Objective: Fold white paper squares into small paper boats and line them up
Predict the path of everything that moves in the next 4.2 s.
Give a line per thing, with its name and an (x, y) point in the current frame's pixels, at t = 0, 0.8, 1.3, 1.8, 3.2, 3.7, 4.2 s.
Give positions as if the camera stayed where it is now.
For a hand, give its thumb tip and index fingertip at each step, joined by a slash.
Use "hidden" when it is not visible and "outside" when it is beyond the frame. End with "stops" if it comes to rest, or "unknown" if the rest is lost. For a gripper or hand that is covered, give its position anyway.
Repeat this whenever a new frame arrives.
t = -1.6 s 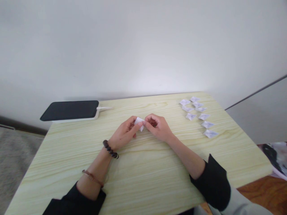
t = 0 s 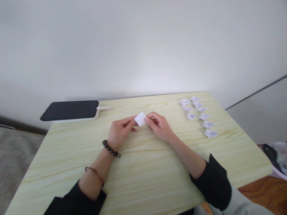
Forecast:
folded white paper: (141, 119) (141, 121) (139, 124) (139, 125) (139, 122) (139, 120) (142, 124)
left hand: (138, 119)/(140, 116) (141, 121)/(141, 122) (141, 120)/(142, 120) (140, 121)/(141, 121) (143, 124)/(142, 124) (142, 124)/(139, 118) (140, 128)/(142, 126)
right hand: (145, 119)/(147, 123) (145, 121)/(146, 125) (143, 124)/(145, 128) (143, 124)/(144, 128) (144, 122)/(145, 127) (145, 121)/(145, 125) (145, 123)/(146, 123)

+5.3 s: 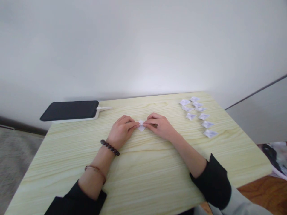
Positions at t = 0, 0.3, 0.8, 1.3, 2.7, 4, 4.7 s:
right hand: (144, 125)/(143, 127) (144, 123)/(145, 126) (144, 123)/(145, 125) (144, 123)/(145, 125) (146, 124)/(146, 123) (143, 126)/(145, 131) (144, 127)/(146, 133)

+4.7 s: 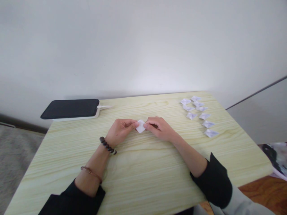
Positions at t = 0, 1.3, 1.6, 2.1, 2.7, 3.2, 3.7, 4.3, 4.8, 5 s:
folded white paper: (140, 126) (140, 124) (139, 120) (141, 123) (140, 120) (141, 119) (141, 120) (142, 122) (142, 119) (141, 120)
left hand: (141, 124)/(142, 126) (139, 121)/(140, 128) (142, 122)/(140, 119) (142, 120)/(138, 120) (142, 122)/(140, 121) (141, 122)/(140, 120) (141, 122)/(142, 121) (141, 123)/(142, 123) (140, 120)/(139, 120) (138, 121)/(139, 120)
right hand: (144, 126)/(146, 132) (144, 125)/(147, 132) (143, 125)/(146, 131) (145, 124)/(145, 126) (144, 125)/(148, 129) (144, 127)/(148, 131) (145, 127)/(149, 133) (145, 123)/(151, 129) (147, 119)/(146, 119) (147, 120)/(145, 121)

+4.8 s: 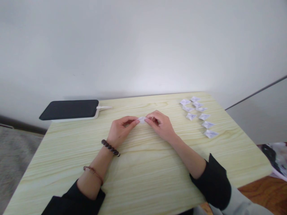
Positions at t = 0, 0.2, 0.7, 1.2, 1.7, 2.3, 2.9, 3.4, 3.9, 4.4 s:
right hand: (146, 120)/(146, 120) (147, 120)/(145, 122) (144, 124)/(144, 125) (144, 122)/(144, 126) (144, 123)/(144, 124) (144, 122)/(145, 122) (146, 122)/(145, 121) (144, 122)/(142, 123) (143, 124)/(141, 125) (143, 121)/(146, 122)

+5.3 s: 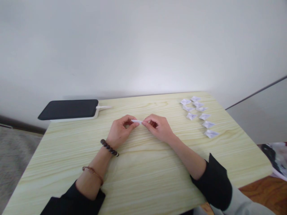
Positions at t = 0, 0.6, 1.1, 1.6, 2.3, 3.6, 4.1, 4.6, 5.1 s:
left hand: (140, 123)/(138, 122) (137, 120)/(138, 123) (141, 123)/(138, 123) (141, 120)/(139, 115) (141, 123)/(140, 122) (139, 118)/(139, 119) (141, 120)/(139, 119) (143, 121)/(143, 118) (143, 123)/(142, 121)
right hand: (143, 123)/(143, 126) (143, 126)/(144, 130) (143, 126)/(143, 130) (140, 127)/(144, 128) (143, 127)/(144, 130) (143, 126)/(144, 131) (143, 124)/(144, 127) (141, 128)/(143, 129) (141, 129)/(143, 131)

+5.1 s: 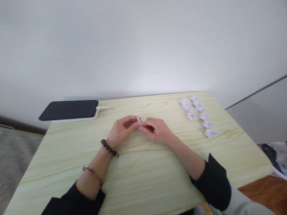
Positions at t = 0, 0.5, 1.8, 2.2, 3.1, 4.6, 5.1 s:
right hand: (141, 129)/(143, 131) (141, 128)/(143, 129) (140, 129)/(144, 131) (141, 128)/(143, 131) (145, 123)/(143, 121) (144, 125)/(141, 122) (143, 124)/(142, 122)

